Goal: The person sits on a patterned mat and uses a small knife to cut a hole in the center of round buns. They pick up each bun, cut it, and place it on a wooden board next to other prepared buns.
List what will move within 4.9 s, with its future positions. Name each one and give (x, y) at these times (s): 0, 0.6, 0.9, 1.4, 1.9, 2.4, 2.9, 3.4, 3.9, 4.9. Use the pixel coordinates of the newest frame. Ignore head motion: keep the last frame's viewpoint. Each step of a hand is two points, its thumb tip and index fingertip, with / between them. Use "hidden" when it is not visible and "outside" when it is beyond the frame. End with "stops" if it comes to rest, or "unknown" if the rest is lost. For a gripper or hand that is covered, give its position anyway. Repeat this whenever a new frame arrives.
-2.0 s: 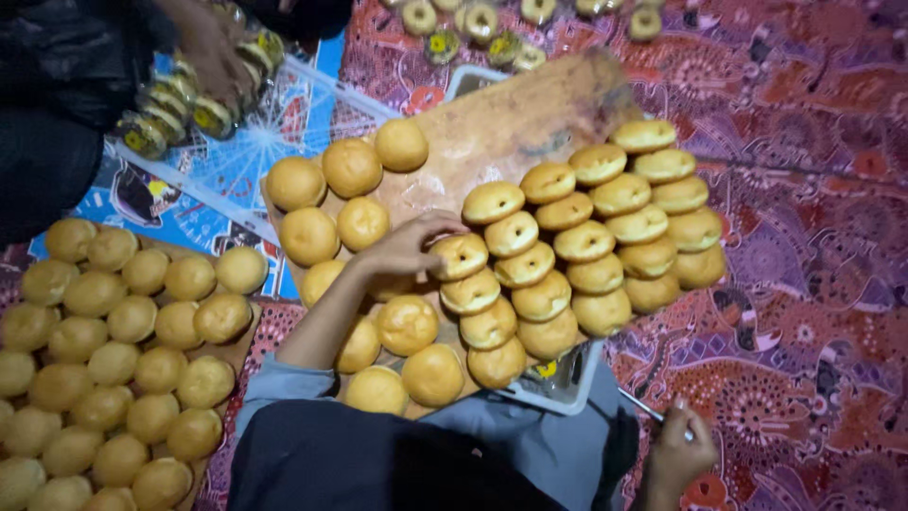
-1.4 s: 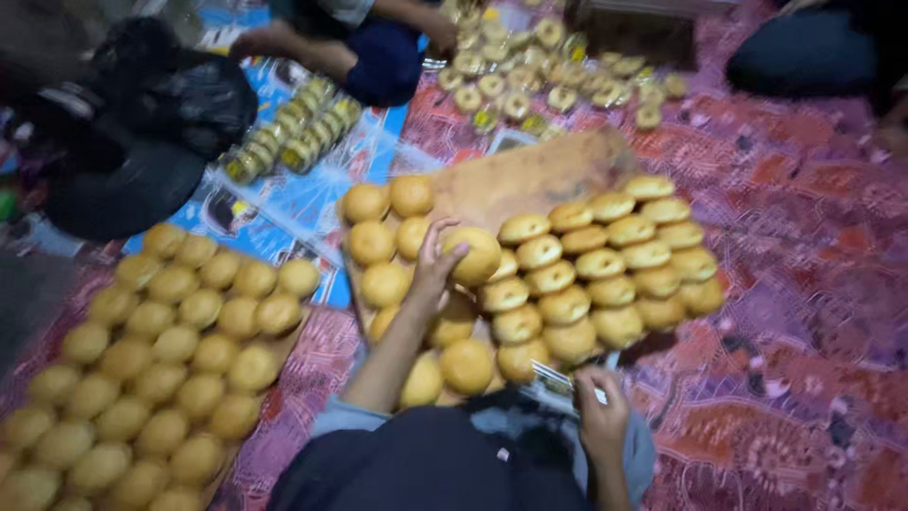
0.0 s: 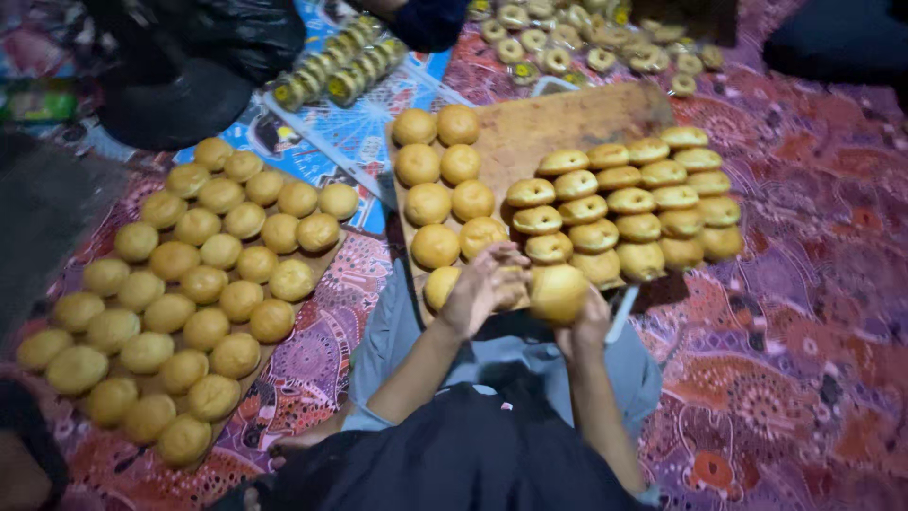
small knife: hidden hidden hidden hidden hidden hidden hidden (663, 322) (655, 362) (550, 291)
round golden bun: (559, 292) (583, 304) (526, 297) (517, 304) (528, 295) (532, 285) (537, 285) (518, 164) stops
left hand: (486, 265)/(510, 253) (451, 256)/(464, 244) (534, 287)/(534, 268) (527, 284)/(530, 276) (520, 272)/(523, 265) (524, 260)/(529, 254) (549, 269)/(544, 254) (510, 176)/(532, 151) (493, 208)/(482, 206) (492, 254)/(501, 237)
right hand: (587, 289)/(575, 281) (606, 304)/(594, 295) (553, 293)/(549, 298) (538, 288)/(536, 298) (565, 273)/(561, 284) (557, 258)/(558, 270) (567, 257)/(567, 273) (696, 317)/(679, 325) (688, 358)/(671, 365) (567, 288)/(570, 294)

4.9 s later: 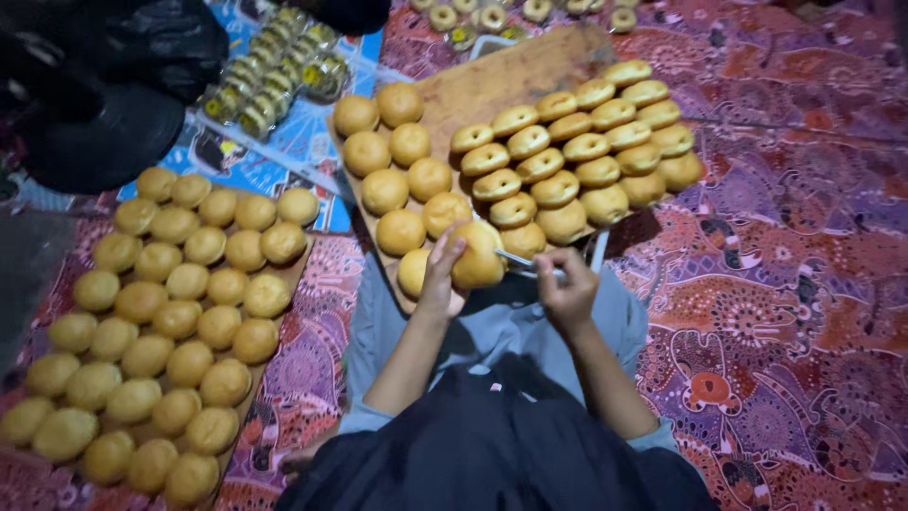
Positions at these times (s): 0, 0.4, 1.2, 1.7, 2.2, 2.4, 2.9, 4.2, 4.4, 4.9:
small knife: (525, 264) hidden hidden hidden hidden hidden (647, 286) (527, 281) (508, 280) hidden
round golden bun: (475, 255) (487, 275) (499, 247) (513, 261) (521, 267) (517, 274) (502, 260) (492, 255) stops
round golden bun: (447, 214) (447, 214) (447, 214) (447, 214) (447, 214) (447, 214) (447, 214) (472, 294) (478, 287) (494, 294)
left hand: (461, 240)/(468, 220) (484, 258)/(486, 246) (492, 227)/(493, 222) (508, 230)/(513, 229) (505, 246)/(505, 235) (528, 305)/(508, 253) (489, 284)/(506, 249) (475, 285)/(484, 261) (478, 276)/(485, 250) (500, 274)/(504, 255)
right hand: (540, 258)/(545, 263) (516, 264)/(521, 268) (522, 219)/(524, 235) (527, 228)/(524, 237) (526, 252)/(529, 256) (538, 249)/(542, 257) (685, 270)/(667, 284) (499, 276)/(507, 281) (510, 265)/(514, 274) (513, 265)/(516, 275)

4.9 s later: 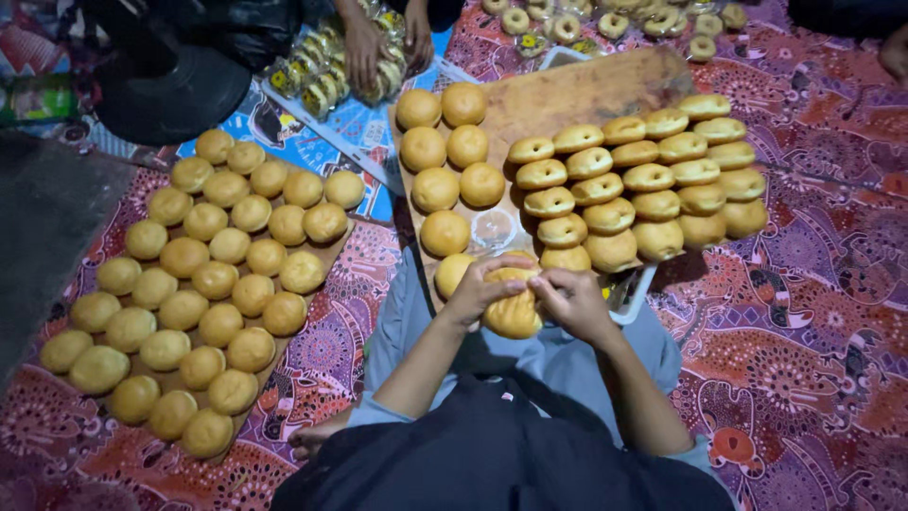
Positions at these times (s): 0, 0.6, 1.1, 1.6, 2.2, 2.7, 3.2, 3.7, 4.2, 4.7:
small knife: hidden hidden hidden (558, 293) hidden hidden hidden hidden hidden (538, 267)
round golden bun: (512, 302) (520, 272) (520, 258) (514, 280) (531, 273) (506, 252) (514, 249) (519, 254) (507, 242) (507, 242)
round golden bun: (481, 185) (481, 185) (481, 185) (481, 185) (481, 185) (481, 185) (481, 185) (481, 185) (474, 187) (479, 253)
left hand: (523, 286)/(530, 267) (518, 254)/(523, 248) (541, 290)/(522, 240) (513, 320)/(539, 256) (530, 309)/(562, 244) (491, 276)/(524, 238) (503, 267)/(532, 237) (504, 274)/(530, 240) (485, 200)/(463, 160) (459, 239)/(473, 221)
right hand: (537, 278)/(539, 288) (545, 247)/(545, 254) (547, 244)/(550, 255) (563, 301)/(579, 292) (585, 286)/(591, 284) (499, 325)/(499, 323) (512, 305)/(515, 303) (506, 316)/(508, 310) (544, 327)/(541, 330) (556, 277)/(556, 271)

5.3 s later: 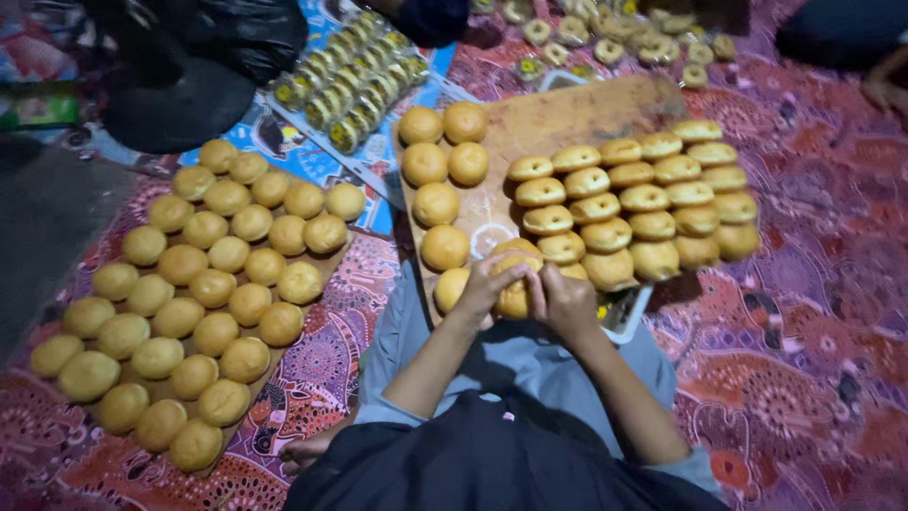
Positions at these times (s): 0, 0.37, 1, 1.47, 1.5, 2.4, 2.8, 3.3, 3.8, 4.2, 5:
small knife: hidden hidden hidden hidden hidden hidden (676, 321) (720, 396) (663, 342) (570, 277) hidden
round golden bun: (516, 285) (524, 286) (512, 286) (529, 285) (528, 291) (536, 283) (501, 228) (513, 215) (503, 233) stops
round golden bun: (468, 163) (468, 163) (468, 163) (468, 163) (468, 163) (468, 163) (468, 163) (468, 163) (476, 165) (495, 227) (538, 305)
left hand: (522, 269)/(528, 257) (526, 256)/(529, 250) (514, 259)/(519, 255) (528, 257)/(532, 252) (530, 259)/(534, 254) (554, 308)/(534, 258) (498, 251)/(512, 207) (505, 228)/(513, 207) (480, 174)/(459, 143) (479, 216)/(485, 199) (557, 281)/(564, 274)
right hand: (535, 274)/(545, 277) (551, 268)/(551, 272) (528, 263)/(537, 279) (543, 263)/(543, 270) (541, 265)/(541, 272) (559, 266)/(559, 277) (717, 307)/(694, 312) (751, 396)/(727, 401) (694, 339)/(676, 350) (591, 272)/(589, 276) (567, 286)/(569, 294)

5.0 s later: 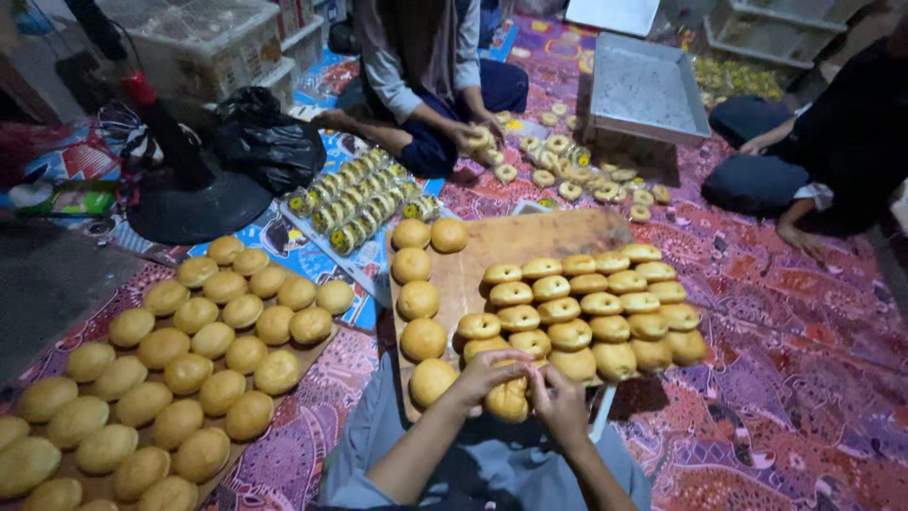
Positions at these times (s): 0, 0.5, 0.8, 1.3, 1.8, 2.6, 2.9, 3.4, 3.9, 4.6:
small knife: hidden hidden hidden hidden (609, 354) (636, 398) (546, 352) (539, 348) (539, 362) hidden
round golden bun: (509, 393) (518, 400) (511, 389) (501, 383) (471, 306) (475, 288) stops
round golden bun: (448, 234) (448, 234) (448, 234) (448, 234) (448, 234) (462, 230) (475, 291) (499, 326) (499, 347) (513, 359)
left hand: (526, 369)/(533, 363) (528, 371)/(533, 369) (518, 363)/(523, 361) (504, 358)/(507, 352) (471, 322)/(483, 289) (466, 236)/(449, 211) (461, 285)/(459, 270) (483, 313)/(492, 293) (502, 334)/(507, 315) (520, 340)/(522, 330)
right hand: (536, 374)/(537, 382) (546, 371)/(540, 380) (539, 367)/(539, 385) (529, 353)/(531, 369) (644, 339)/(630, 348) (661, 384)/(650, 390) (561, 351)/(562, 352) (549, 354)/(553, 355) (555, 344)/(546, 353) (541, 345)/(536, 359)

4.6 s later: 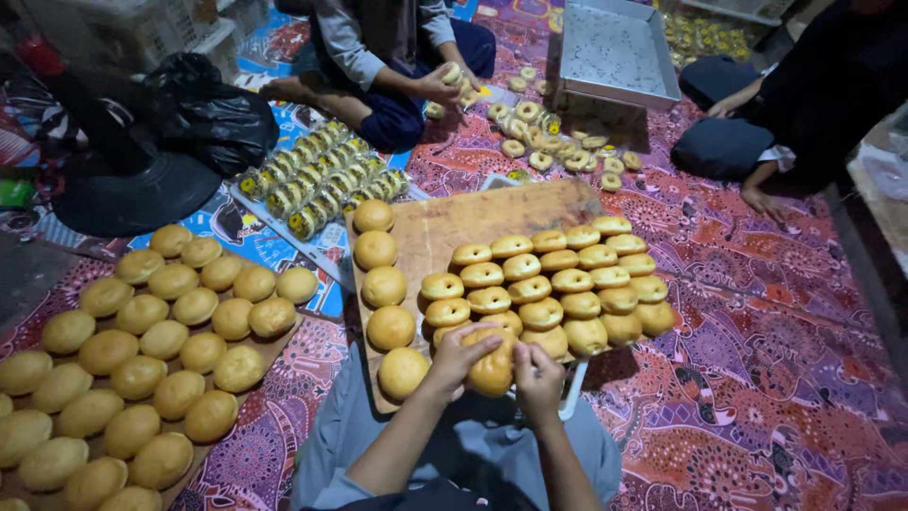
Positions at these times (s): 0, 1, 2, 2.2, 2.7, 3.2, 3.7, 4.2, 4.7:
small knife: hidden hidden (571, 362) (567, 354) (511, 386) hidden hidden hidden (518, 382)
wooden board: (497, 284) (497, 284) (513, 271) (496, 281) (509, 256) stops
round golden bun: (491, 361) (485, 344) (454, 254) stops
round golden bun: (403, 373) (403, 373) (403, 373) (425, 382) (439, 377) (461, 396) (459, 406) (456, 399) (451, 377)
left hand: (497, 341)/(500, 329) (491, 382)/(481, 322) (411, 359)/(391, 348) (438, 379)/(409, 357) (433, 360)/(435, 344) (466, 378)/(468, 365) (463, 380)/(466, 371) (450, 372)/(456, 366) (461, 405)/(462, 353)
right hand: (520, 345)/(515, 359) (503, 329)/(506, 336) (586, 356)/(583, 367) (582, 344)/(582, 354) (523, 383)/(519, 386) (484, 388)/(487, 396) (483, 383)/(486, 395) (467, 371)/(474, 380) (527, 354)/(529, 356)

